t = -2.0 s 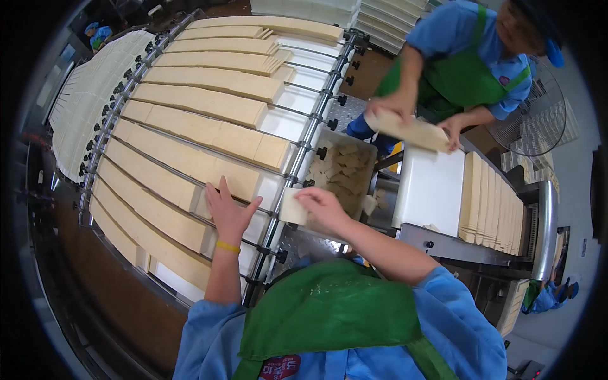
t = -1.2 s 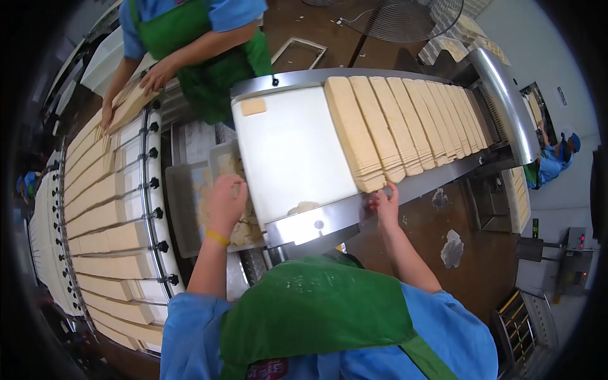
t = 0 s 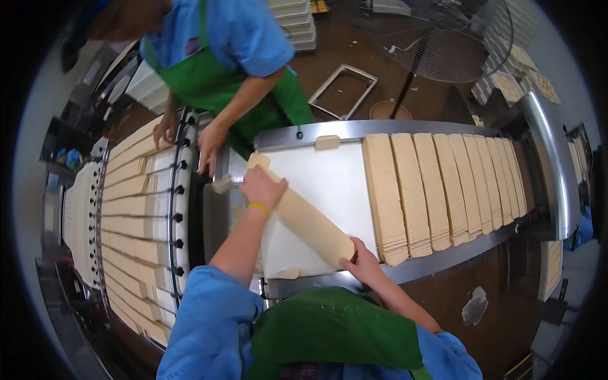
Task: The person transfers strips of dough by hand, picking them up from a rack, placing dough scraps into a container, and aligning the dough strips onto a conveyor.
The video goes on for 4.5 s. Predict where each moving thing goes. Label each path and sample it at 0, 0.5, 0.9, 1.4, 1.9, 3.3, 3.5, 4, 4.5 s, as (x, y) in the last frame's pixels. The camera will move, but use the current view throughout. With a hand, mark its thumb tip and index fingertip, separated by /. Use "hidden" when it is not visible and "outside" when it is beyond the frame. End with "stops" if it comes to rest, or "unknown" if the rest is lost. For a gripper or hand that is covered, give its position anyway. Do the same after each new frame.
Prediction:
stack of dough strips: (306, 217) (243, 255) (172, 331) (173, 361) (158, 349) (141, 346) stops
stack of dough strips: (409, 195) (409, 195) (409, 195) (409, 195) (409, 195) (409, 195) (383, 196) (386, 200) (322, 224)
left hand: (285, 180)/(260, 171) (211, 244)/(196, 241) (142, 322)/(145, 321) (149, 340)/(154, 342) (142, 335)/(140, 334) (241, 261)/(239, 258) (300, 227)/(299, 223) (395, 157)/(385, 133) (291, 199)/(267, 189)
right hand: (341, 264)/(351, 241) (302, 270)/(299, 238) (201, 340)/(191, 321) (201, 377)/(194, 364) (179, 361)/(180, 358) (399, 262)/(412, 254) (391, 254)/(406, 244) (388, 256)/(400, 244) (363, 265)/(372, 236)

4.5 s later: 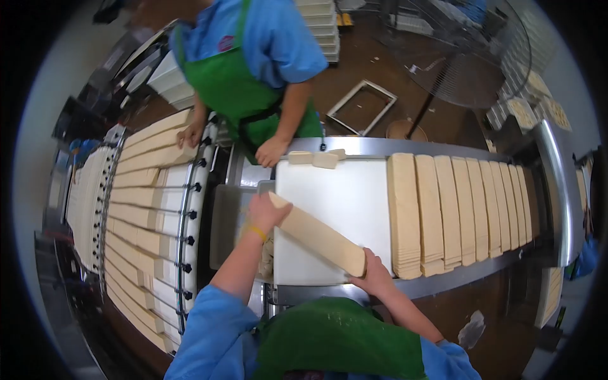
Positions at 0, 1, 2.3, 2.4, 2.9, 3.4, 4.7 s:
stack of dough strips: (318, 234) (205, 297) (182, 281) (180, 277) (134, 253) stops
stack of dough strips: (405, 215) (405, 215) (405, 215) (405, 215) (405, 215) (405, 215) (374, 213)
dough scrap: hidden hidden (190, 303) (204, 294) hidden hidden hidden
left hand: (291, 207)/(270, 195) (149, 286)/(154, 287) (171, 311)/(161, 303) (172, 310)/(161, 301) (153, 314)/(142, 306) (154, 304)/(145, 299) (361, 192)/(360, 180)
right hand: (352, 277)/(364, 250) (206, 324)/(200, 308) (192, 305)/(189, 297) (206, 296)/(203, 287) (254, 301)/(257, 291) (250, 308)/(252, 297) (375, 282)/(386, 265)

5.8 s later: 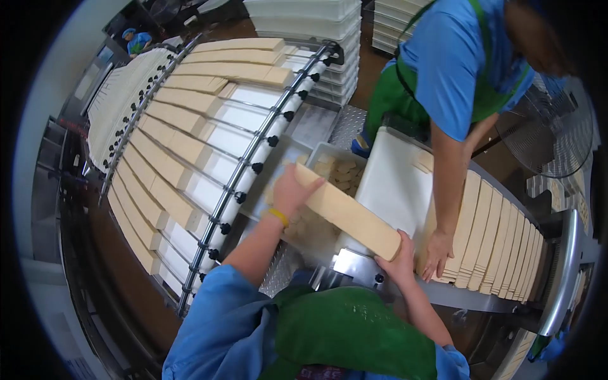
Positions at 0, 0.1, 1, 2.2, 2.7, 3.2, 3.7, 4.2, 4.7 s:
stack of dough strips: (347, 211) (319, 208) (180, 194) (188, 150) stops
stack of dough strips: (465, 228) (465, 228) (465, 228) (465, 228) (465, 228) (437, 217) (440, 224) (407, 219) (358, 228)
left hand: (322, 181)/(297, 170) (288, 170)/(268, 165) (207, 212)/(201, 202) (204, 201)/(202, 196) (266, 210)/(267, 207) (408, 222)/(409, 218) (464, 188)/(466, 167) (393, 173)/(374, 153) (322, 198)/(299, 186)
right hand: (378, 257)/(400, 230) (359, 254)/(382, 227) (244, 228)/(247, 208) (252, 192)/(254, 187) (376, 277)/(376, 272) (421, 272)/(436, 266) (421, 274)/(435, 261) (414, 266)/(431, 245) (393, 270)/(412, 241)

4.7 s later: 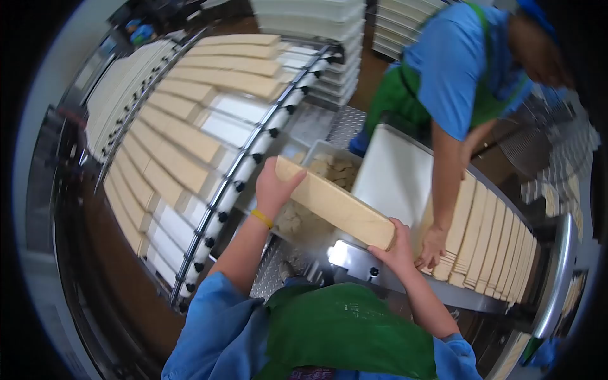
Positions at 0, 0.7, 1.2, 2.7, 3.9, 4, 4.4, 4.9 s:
stack of dough strips: (335, 203) (186, 248) (143, 226) (141, 208) (157, 183) stops
stack of dough strips: (471, 235) (471, 235) (471, 235) (471, 235) (471, 235) (471, 235) (452, 222) (457, 219)
left hand: (302, 173)/(282, 163) (160, 212)/(162, 213) (182, 258)/(171, 244) (184, 244)/(177, 228) (322, 224)/(321, 222) (343, 222)/(343, 217) (427, 204)/(427, 199) (469, 200)/(471, 177)
right hand: (371, 249)/(390, 220) (222, 289)/(220, 266) (196, 262)/(194, 240) (292, 244)/(295, 234) (429, 288)/(433, 285) (434, 286)/(443, 282) (433, 272)/(441, 266) (431, 271)/(442, 261)

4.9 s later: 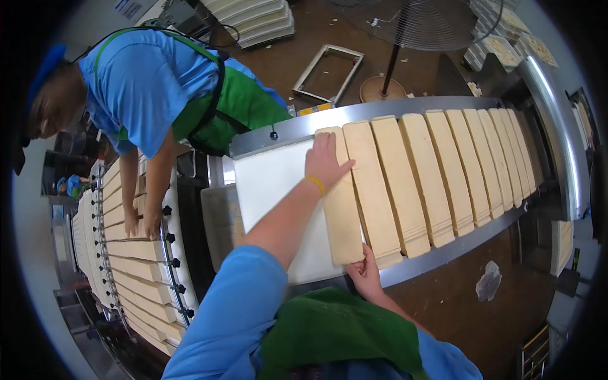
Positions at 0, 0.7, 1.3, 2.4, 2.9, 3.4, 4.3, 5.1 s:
stack of dough strips: (339, 199) (272, 256) (194, 316) (172, 351) (165, 345) stops
dough scrap: hidden hidden hidden (168, 346) (189, 348) (201, 336) (204, 342) (224, 282)
dough scrap: hidden hidden hidden (195, 356) (208, 306) hidden hidden hidden
left hand: (349, 161)/(333, 135) (244, 245)/(221, 234) (157, 312)/(159, 309) (170, 349)/(166, 346) (191, 349)/(188, 347) (206, 340)/(196, 328) (203, 341)/(201, 335) (213, 283)/(208, 266)
right hand: (348, 266)/(362, 244) (320, 278)/(326, 245) (234, 324)/(224, 306) (195, 360)/(194, 355) (223, 322)/(226, 307) (387, 223)/(387, 208) (392, 95)/(391, 106) (334, 295)/(339, 281)

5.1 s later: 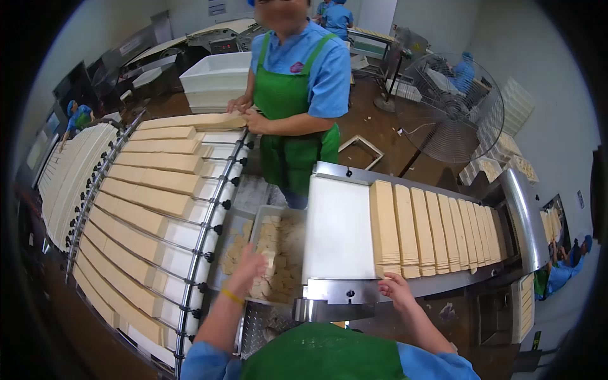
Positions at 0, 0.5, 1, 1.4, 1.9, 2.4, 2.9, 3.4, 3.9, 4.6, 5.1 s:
stack of dough strips: (384, 228) (390, 217) (389, 219) (353, 226) (297, 253) (175, 342) (158, 353) (133, 345) (128, 329) stops
dough scrap: hidden hidden hidden hidden hidden hidden (111, 316) (107, 333) (172, 340) hidden hidden
dough scrap: hidden hidden hidden hidden hidden hidden (193, 378) (167, 361) (254, 292) hidden hidden
left hand: (261, 258)/(252, 246) (421, 251)/(422, 244) (389, 196)/(384, 180) (331, 200)/(309, 188) (246, 235)/(238, 235) (124, 324)/(129, 323) (125, 324)/(123, 322) (103, 337)/(102, 333) (160, 333)/(166, 330) (284, 259)/(287, 261) (373, 203)/(373, 195)
right hand: (383, 281)/(384, 274) (389, 269)/(394, 259) (380, 274)/(388, 262) (374, 266)/(379, 247) (345, 277)/(350, 248) (216, 354)/(203, 334) outside/(184, 366) (168, 365)/(166, 352) (275, 316)/(276, 306) (387, 285)/(393, 277) (383, 274)/(391, 267)

